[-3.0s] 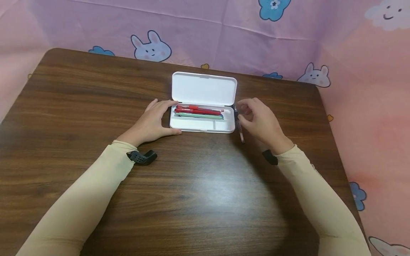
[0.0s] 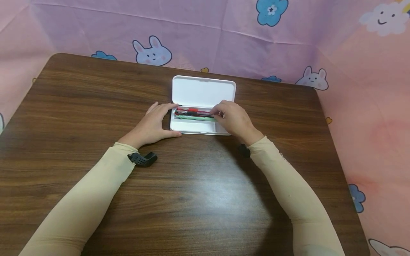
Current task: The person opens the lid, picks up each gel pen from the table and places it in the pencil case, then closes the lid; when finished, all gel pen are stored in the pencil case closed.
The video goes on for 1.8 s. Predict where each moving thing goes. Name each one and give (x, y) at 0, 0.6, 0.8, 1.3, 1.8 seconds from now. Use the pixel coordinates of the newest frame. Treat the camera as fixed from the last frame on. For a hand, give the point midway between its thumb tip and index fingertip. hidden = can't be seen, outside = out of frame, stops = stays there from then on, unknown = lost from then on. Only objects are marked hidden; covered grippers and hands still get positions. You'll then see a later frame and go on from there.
left hand: (173, 119) (173, 118) (168, 110) (161, 95) (163, 89)
right hand: (206, 116) (218, 108) (230, 106) (228, 112) (226, 111)

